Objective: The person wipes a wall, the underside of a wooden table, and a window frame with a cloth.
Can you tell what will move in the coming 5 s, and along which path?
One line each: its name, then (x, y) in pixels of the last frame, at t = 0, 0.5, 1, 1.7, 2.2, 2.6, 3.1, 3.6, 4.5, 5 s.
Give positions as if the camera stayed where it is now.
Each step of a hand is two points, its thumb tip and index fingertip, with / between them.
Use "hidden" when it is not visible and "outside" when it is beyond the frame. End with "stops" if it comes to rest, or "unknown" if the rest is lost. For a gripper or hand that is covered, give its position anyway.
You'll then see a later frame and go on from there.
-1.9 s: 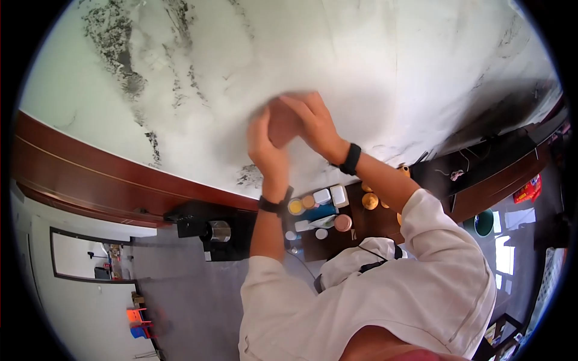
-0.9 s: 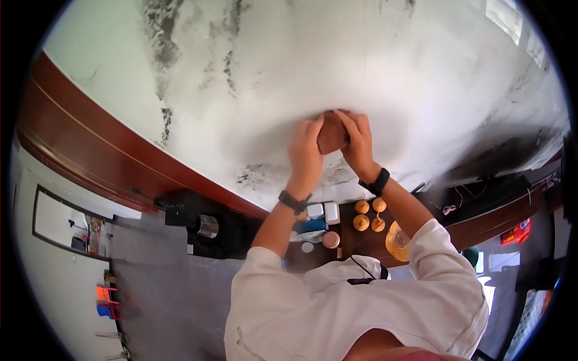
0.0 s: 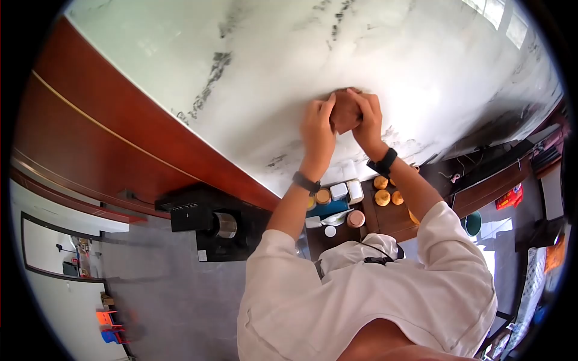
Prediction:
brown cloth: (345, 110) (287, 101) (335, 114) (233, 113) (249, 125) (267, 150) (295, 80) (320, 129) (435, 114) (449, 84)
left hand: (330, 117)/(334, 99) (275, 103)/(272, 86) (319, 121)/(325, 100) (222, 116)/(218, 100) (247, 126)/(240, 114) (262, 153)/(259, 143) (284, 86)/(281, 67) (313, 130)/(313, 117) (427, 116)/(435, 100) (441, 83)/(448, 69)
right hand: (350, 111)/(348, 90) (298, 105)/(287, 76) (340, 114)/(337, 98) (244, 112)/(231, 90) (261, 122)/(247, 106) (281, 149)/(265, 132) (302, 86)/(298, 57) (323, 131)/(324, 110) (429, 114)/(440, 100) (444, 87)/(458, 68)

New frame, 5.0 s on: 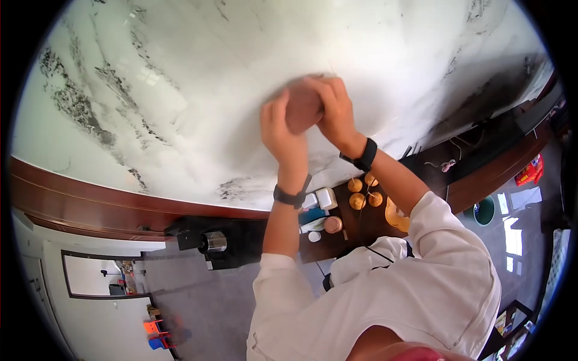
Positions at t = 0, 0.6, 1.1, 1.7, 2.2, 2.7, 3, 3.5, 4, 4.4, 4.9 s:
brown cloth: (303, 106) (359, 115) (266, 64) (323, 142) (342, 147) (358, 151) (358, 213) (366, 250) (360, 236) (376, 239) (358, 232)
left hand: (293, 110)/(289, 90) (348, 121)/(349, 102) (259, 69)/(246, 48) (315, 142)/(312, 130) unknown
right hand: (310, 107)/(306, 79) (360, 114)/(361, 94) (285, 60)/(265, 28) (332, 134)/(321, 122) unknown

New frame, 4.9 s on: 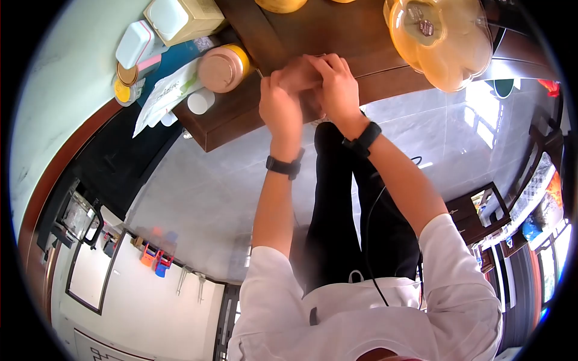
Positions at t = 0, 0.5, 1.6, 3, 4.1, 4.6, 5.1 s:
brown cloth: (300, 78) (313, 114) (438, 245) (460, 254) (452, 258) (461, 253) (458, 256)
left hand: (290, 86)/(285, 74) (309, 117)/(309, 109) (437, 245)/(442, 241) (463, 251)/(462, 253) (456, 257)/(453, 257) (465, 251)/(463, 251) (460, 255)/(460, 255)
right hand: (320, 84)/(307, 59) (326, 121)/(327, 103) (433, 247)/(439, 246) (458, 255)/(458, 258) (450, 257)/(449, 260) (459, 254)/(459, 255) (456, 257)/(456, 259)

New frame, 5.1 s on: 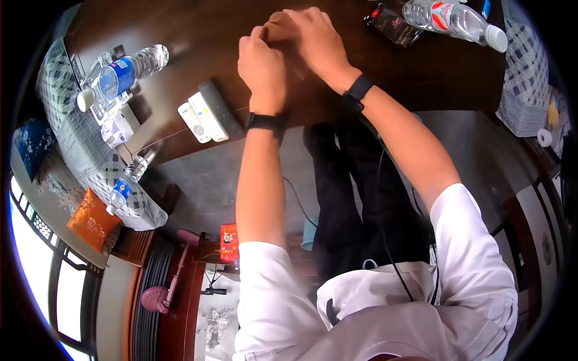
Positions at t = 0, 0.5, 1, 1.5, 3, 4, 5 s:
brown cloth: (284, 36) (301, 111) (330, 51) (316, 113) (169, 156) (188, 118) (148, 135)
left hand: (272, 44)/(267, 32) (290, 124)/(291, 109) (310, 63)/(314, 52) (300, 127)/(303, 109) (167, 163)/(163, 150) (180, 124)/(178, 115) (151, 141)/(148, 135)
right hand: (301, 36)/(289, 15) (319, 115)/(303, 93) (346, 59)/(332, 33) (333, 122)/(319, 97) (180, 162)/(164, 145) (202, 124)/(189, 105) (152, 134)/(144, 124)

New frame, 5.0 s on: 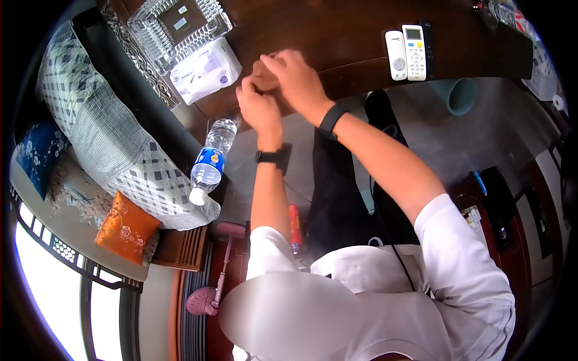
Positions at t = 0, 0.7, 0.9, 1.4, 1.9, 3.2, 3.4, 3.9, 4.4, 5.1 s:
brown cloth: (266, 78) (318, 99) (294, 76) (275, 43) (345, 139) (208, 299) (197, 288) (189, 274) (174, 271) (194, 275)
left hand: (263, 89)/(260, 79) (306, 112)/(306, 102) (289, 88)/(287, 82) (272, 58)/(267, 52) (336, 152)/(333, 144) (214, 299)/(204, 302) (204, 289)/(195, 292) (194, 277)/(187, 276) (178, 271)/(171, 271) (196, 275)/(189, 272)
right hand: (279, 74)/(267, 58) (336, 101)/(314, 82) (315, 77)/(294, 59) (291, 46)/(277, 31) (354, 142)/(345, 130) (209, 297)/(201, 298) (200, 284)/(193, 285) (191, 273)/(186, 272) (175, 270)/(171, 269) (197, 275)/(189, 274)

